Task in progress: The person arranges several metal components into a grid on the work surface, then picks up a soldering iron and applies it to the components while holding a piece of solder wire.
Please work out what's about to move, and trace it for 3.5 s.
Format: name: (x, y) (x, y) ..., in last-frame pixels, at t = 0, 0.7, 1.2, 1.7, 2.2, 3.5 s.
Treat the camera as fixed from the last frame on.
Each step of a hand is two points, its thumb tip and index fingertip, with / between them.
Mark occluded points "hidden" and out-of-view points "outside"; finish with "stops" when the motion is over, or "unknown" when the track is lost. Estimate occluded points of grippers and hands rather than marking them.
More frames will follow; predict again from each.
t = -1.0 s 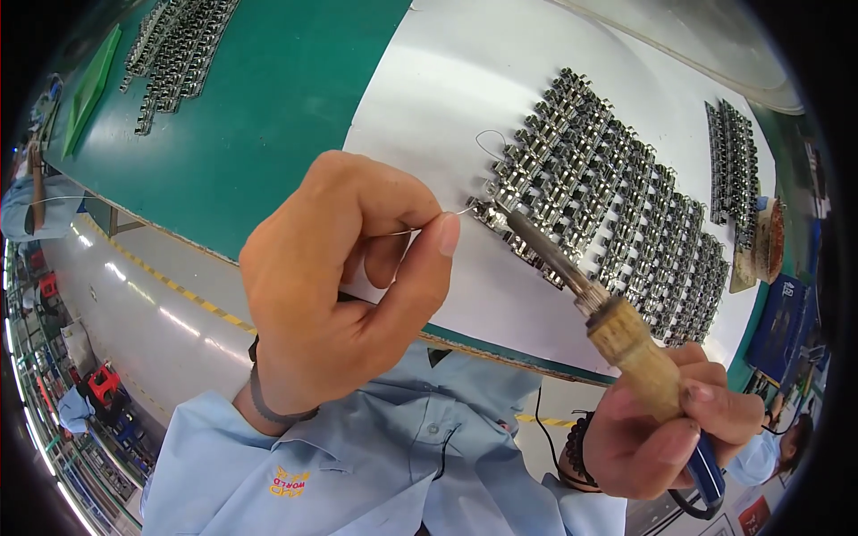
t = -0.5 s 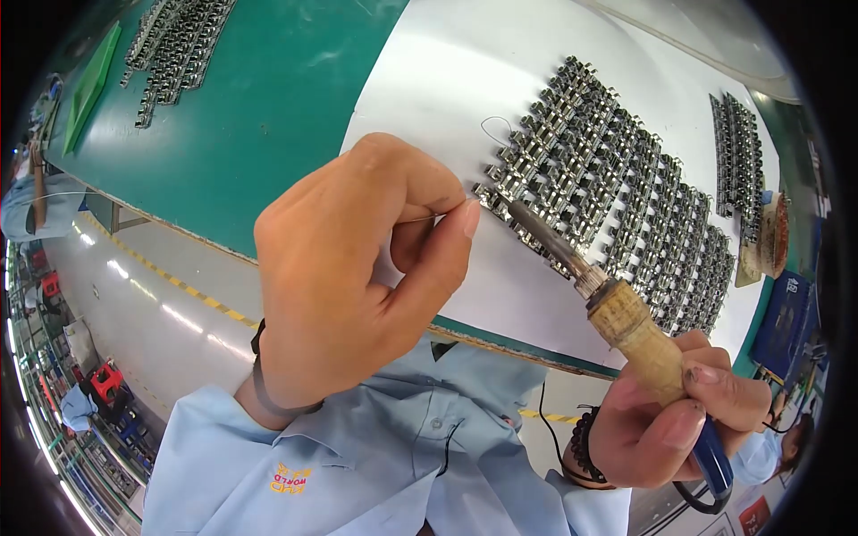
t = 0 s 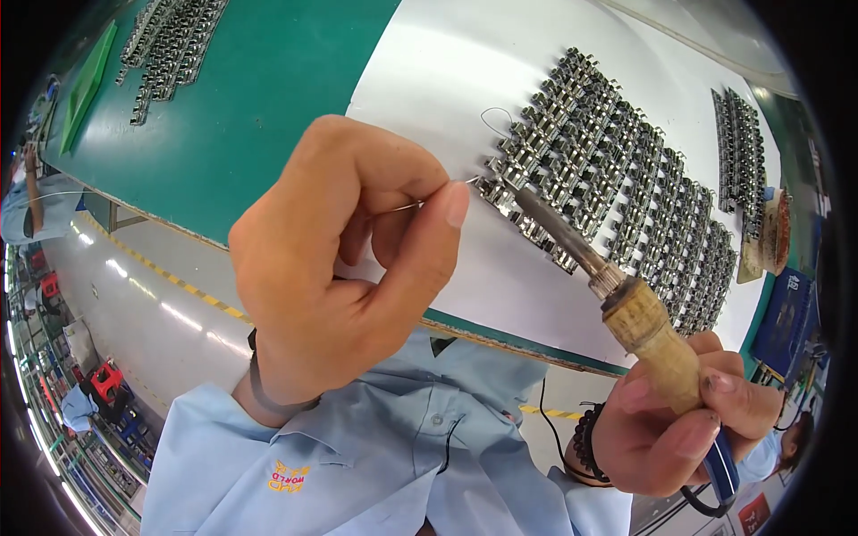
soldering iron with tan wrapped handle: (638, 319) (617, 316) (616, 318) (627, 328) (605, 310) (680, 292)
thin silver solder wire: (409, 206) (425, 219) (427, 216) (415, 212) (420, 212) (538, 384)
left hand: (441, 190)/(430, 190) (448, 203)/(439, 205) (451, 204)/(442, 206) (450, 205)/(437, 200) (451, 203)/(441, 199) (516, 308)/(517, 264)
right hand: (698, 415)/(720, 373) (690, 404)/(704, 362) (689, 422)/(709, 370) (688, 430)/(711, 373) (678, 406)/(697, 362) (577, 399)/(614, 370)

